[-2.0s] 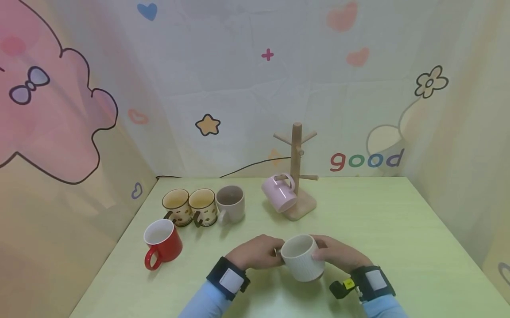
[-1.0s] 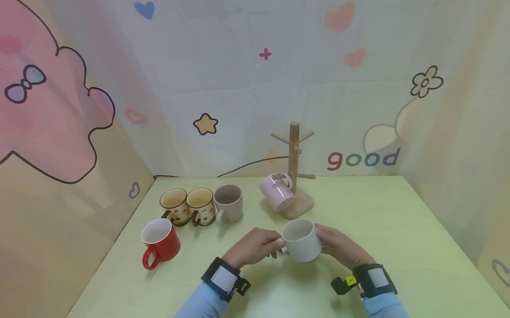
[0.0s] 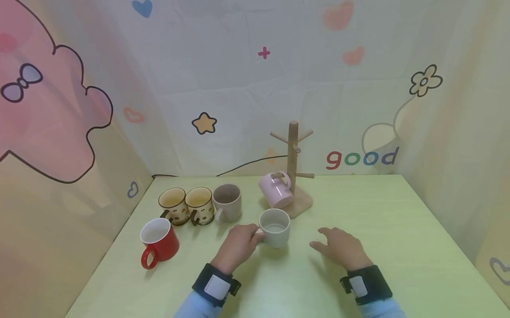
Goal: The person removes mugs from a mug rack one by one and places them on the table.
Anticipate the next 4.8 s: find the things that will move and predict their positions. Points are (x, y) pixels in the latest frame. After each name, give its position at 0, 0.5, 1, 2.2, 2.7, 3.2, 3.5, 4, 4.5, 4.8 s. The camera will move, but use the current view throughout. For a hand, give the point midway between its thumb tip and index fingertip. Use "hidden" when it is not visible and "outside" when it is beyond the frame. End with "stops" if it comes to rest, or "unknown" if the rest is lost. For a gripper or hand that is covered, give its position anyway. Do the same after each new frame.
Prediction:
white mug: (274, 228) (253, 228) (214, 239) (189, 241) stops
left hand: (265, 232) (247, 235) (213, 243) (193, 253) (192, 244) (227, 232) (249, 227) (266, 217) (272, 197) (277, 181)
right hand: (314, 233) (316, 235) (315, 235) (311, 236) (312, 236) (312, 237) (314, 237) (313, 236) (315, 226) (316, 206)

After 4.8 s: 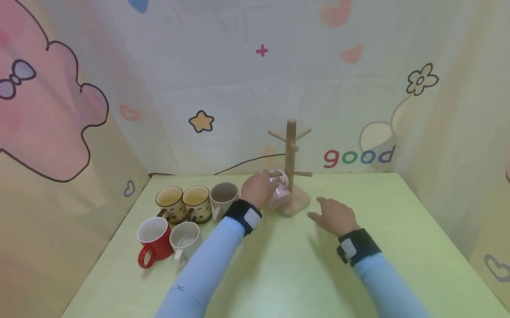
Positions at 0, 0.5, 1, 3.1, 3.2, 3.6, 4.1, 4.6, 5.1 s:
pink mug: (278, 191) (279, 192) (279, 191) (298, 201) (297, 201) (291, 199) stops
left hand: (275, 180) (274, 181) (278, 183) (299, 186) (293, 184) (277, 170) (283, 168) (279, 166) (275, 168)
right hand: (313, 205) (307, 176) (309, 175) (311, 168) (310, 168) (298, 184) (294, 186) (294, 186) (300, 185)

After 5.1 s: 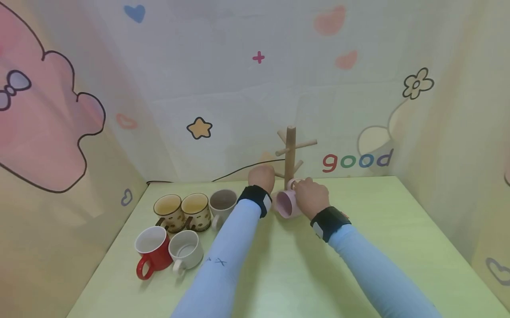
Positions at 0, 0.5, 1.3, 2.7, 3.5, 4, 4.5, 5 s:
pink mug: (290, 203) (290, 201) (292, 200) (299, 199) stops
left hand: (274, 173) (272, 175) (272, 178) (275, 181) (272, 186) (275, 208) (274, 222) (271, 224)
right hand: (299, 190) (302, 190) (305, 186) (307, 181) (317, 181) (314, 195) (305, 197) (300, 198)

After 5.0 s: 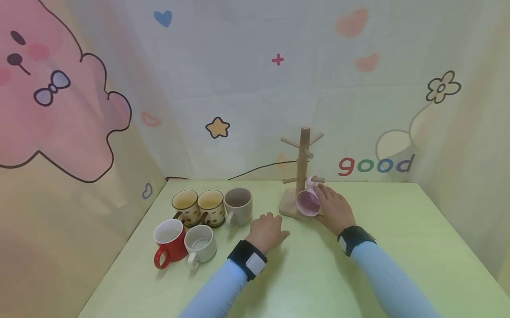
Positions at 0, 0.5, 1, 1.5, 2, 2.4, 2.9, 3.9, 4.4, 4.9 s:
pink mug: (310, 201) (310, 200) (326, 200) (322, 222) (309, 258) (312, 263) (313, 256) (274, 235) (247, 236) (238, 238)
left hand: (284, 224) (283, 224) (284, 224) (287, 221) (301, 233) (299, 243) (294, 249) (265, 239) (243, 245) (236, 249)
right hand: (314, 200) (314, 200) (323, 200) (322, 216) (311, 242) (312, 243) (318, 235) (332, 233) stops

